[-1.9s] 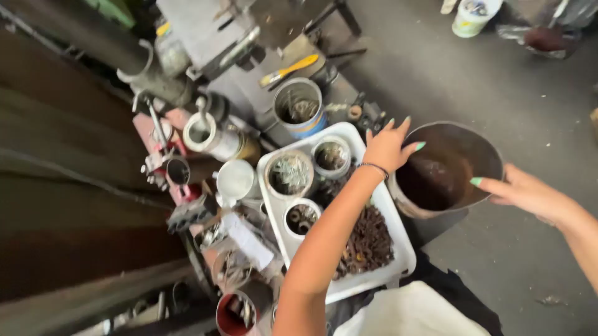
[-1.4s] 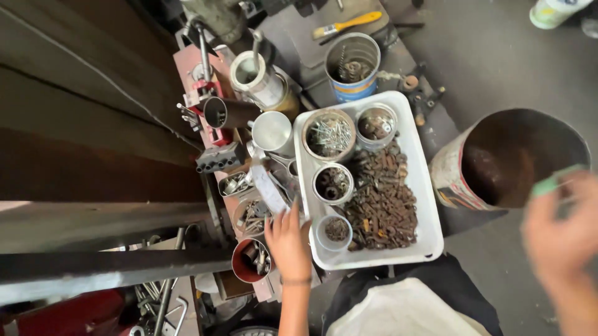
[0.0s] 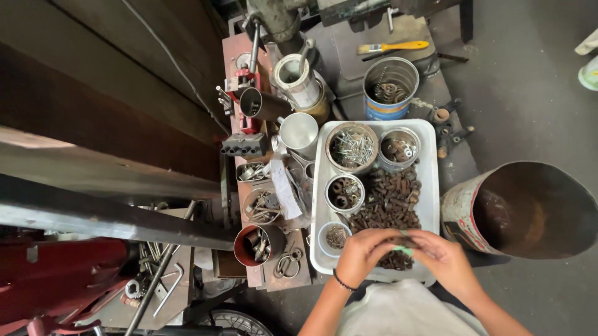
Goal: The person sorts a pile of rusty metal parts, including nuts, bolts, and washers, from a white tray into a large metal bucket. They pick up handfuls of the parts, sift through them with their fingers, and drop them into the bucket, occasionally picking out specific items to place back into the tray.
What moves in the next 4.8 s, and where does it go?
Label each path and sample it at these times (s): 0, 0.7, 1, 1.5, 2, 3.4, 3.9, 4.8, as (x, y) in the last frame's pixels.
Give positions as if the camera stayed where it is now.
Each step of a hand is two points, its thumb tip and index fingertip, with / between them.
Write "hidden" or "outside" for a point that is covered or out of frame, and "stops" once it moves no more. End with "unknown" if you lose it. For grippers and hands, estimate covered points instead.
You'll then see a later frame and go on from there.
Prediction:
flat plastic packet with white label: (285, 189) (285, 189) (285, 189) (285, 189) (285, 189) (279, 178) (286, 177) (282, 186)
long rusty bolt: (400, 240) (523, 195) hidden hidden hidden hidden hidden hidden
left hand: (395, 247)/(399, 235) (357, 246)/(351, 231) (344, 240)/(342, 229) (339, 246)/(339, 234) (324, 246)/(327, 238) (288, 204)/(287, 197) (302, 197)/(304, 197) (347, 202)/(343, 189)
right hand: (409, 253)/(406, 234) (535, 207)/(537, 197) (483, 212)/(492, 196) (385, 240)/(389, 232) (393, 235)/(391, 222) (380, 211)/(384, 207) (387, 221)/(388, 215) (413, 224)/(410, 213)

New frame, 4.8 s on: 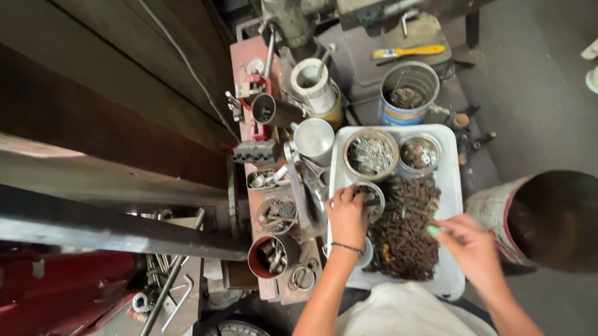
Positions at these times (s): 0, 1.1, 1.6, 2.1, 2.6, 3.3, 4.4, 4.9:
short rusty bolt: hidden hidden hidden hidden hidden hidden (449, 185) (544, 235)
left hand: (368, 210)/(363, 197) (367, 247)/(367, 239) (424, 258)/(421, 239) (410, 250)/(418, 239) (414, 257)/(418, 245) (300, 274)/(301, 266) (330, 251)/(328, 242) (340, 241)/(337, 238)
right hand: (439, 233)/(435, 222) (424, 245)/(429, 241) (431, 246)/(429, 242) (429, 257)/(432, 239) (421, 260)/(421, 238) (426, 253)/(415, 251) (458, 174)/(449, 166) (528, 229)/(532, 222)

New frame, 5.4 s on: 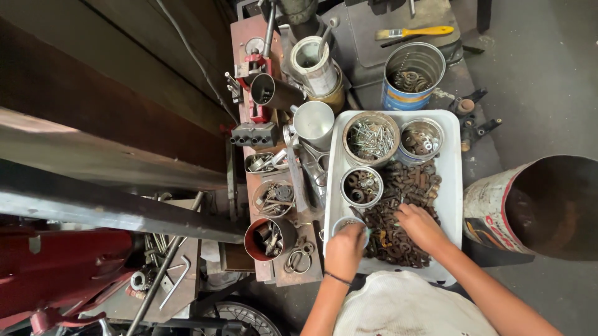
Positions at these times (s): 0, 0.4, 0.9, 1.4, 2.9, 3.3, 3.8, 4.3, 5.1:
rusty bolt with nut: hidden hidden hidden (431, 227) (445, 215) hidden hidden hidden hidden
handful of rusty bolts: hidden hidden hidden hidden hidden hidden hidden (412, 206) (391, 225)
left hand: (363, 233)/(364, 227) (391, 226)/(389, 226) (395, 226)/(395, 228) (414, 217)/(421, 232) (435, 216)/(439, 215) (389, 217)/(395, 207) (389, 215)/(393, 213) (406, 212)/(408, 204) (380, 210)/(401, 215)
right hand: (402, 224)/(395, 214) (514, 216)/(518, 209) (491, 224)/(485, 212) (446, 237)/(439, 225) (460, 226)/(455, 214) (589, 211)/outside (519, 216)/(520, 207) (426, 220)/(419, 212) (411, 218)/(411, 210)

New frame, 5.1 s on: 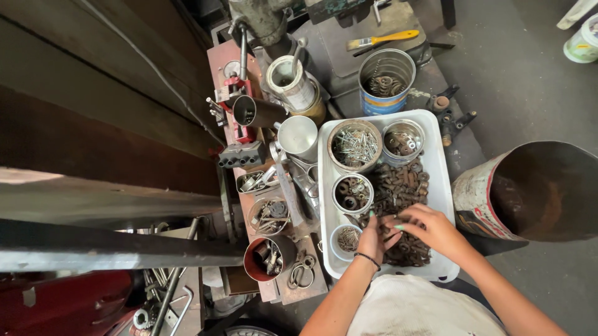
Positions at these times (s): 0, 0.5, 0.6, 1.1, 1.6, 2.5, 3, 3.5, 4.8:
handful of rusty bolts: (386, 229) (378, 224) (375, 225) (379, 230) (377, 228) (379, 231) (382, 225) (536, 182) hidden
left hand: (374, 215)/(394, 218) (360, 204)/(395, 199) (356, 204)/(391, 197) (375, 214)/(389, 207) (373, 211)/(393, 209) (374, 213)/(392, 210) (379, 205)/(379, 205) (546, 182)/(566, 167) (388, 224)/(399, 225)
right hand: (403, 221)/(402, 212) (403, 218)/(402, 217) (403, 218)/(404, 217) (403, 213)/(404, 207) (407, 187)/(399, 177) (414, 191)/(409, 184) (423, 246)/(423, 230) (548, 243)/(539, 242) (418, 221)/(412, 213)

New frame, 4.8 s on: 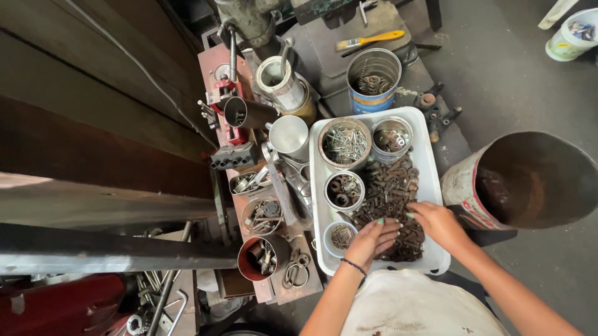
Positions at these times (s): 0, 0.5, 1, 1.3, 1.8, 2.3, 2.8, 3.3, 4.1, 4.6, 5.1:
handful of rusty bolts: hidden (372, 233) (377, 232) (377, 231) (377, 232) (375, 227) (376, 233) (376, 230) (422, 197) hidden hidden
left hand: (382, 218)/(392, 219) (369, 210)/(381, 217) (377, 210)/(391, 209) (377, 220)/(378, 211) (368, 210)/(393, 216) (361, 217)/(378, 212) (373, 212)/(378, 224) (370, 209)/(390, 214) (439, 197)/(443, 184) (517, 191)/(535, 182) (388, 209)/(389, 197)
right hand: (411, 214)/(405, 207) (402, 201)/(399, 198) (390, 205)/(387, 195) (391, 213)/(392, 203) (384, 180)/(373, 171) (384, 216)/(384, 210) (388, 182)/(372, 167) (384, 180)/(377, 168) (518, 201)/(509, 193) outside (406, 223)/(405, 218)

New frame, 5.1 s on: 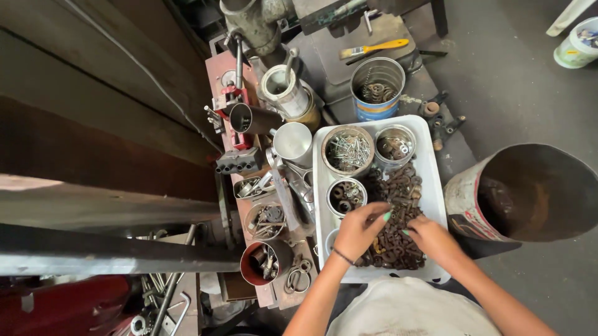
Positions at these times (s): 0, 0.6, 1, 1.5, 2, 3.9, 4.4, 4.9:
thin metal rod piece: hidden hidden hidden (378, 228) (369, 237) hidden hidden hidden
left hand: (389, 217)/(390, 205) (377, 231)/(381, 225) (384, 224)/(380, 240) (374, 234)/(379, 230) (359, 228)/(384, 223) unknown
right hand: (408, 231)/(407, 226) (410, 239)/(406, 231) (399, 212)/(391, 207) (420, 205)/(413, 203) (416, 205)/(413, 201) unknown

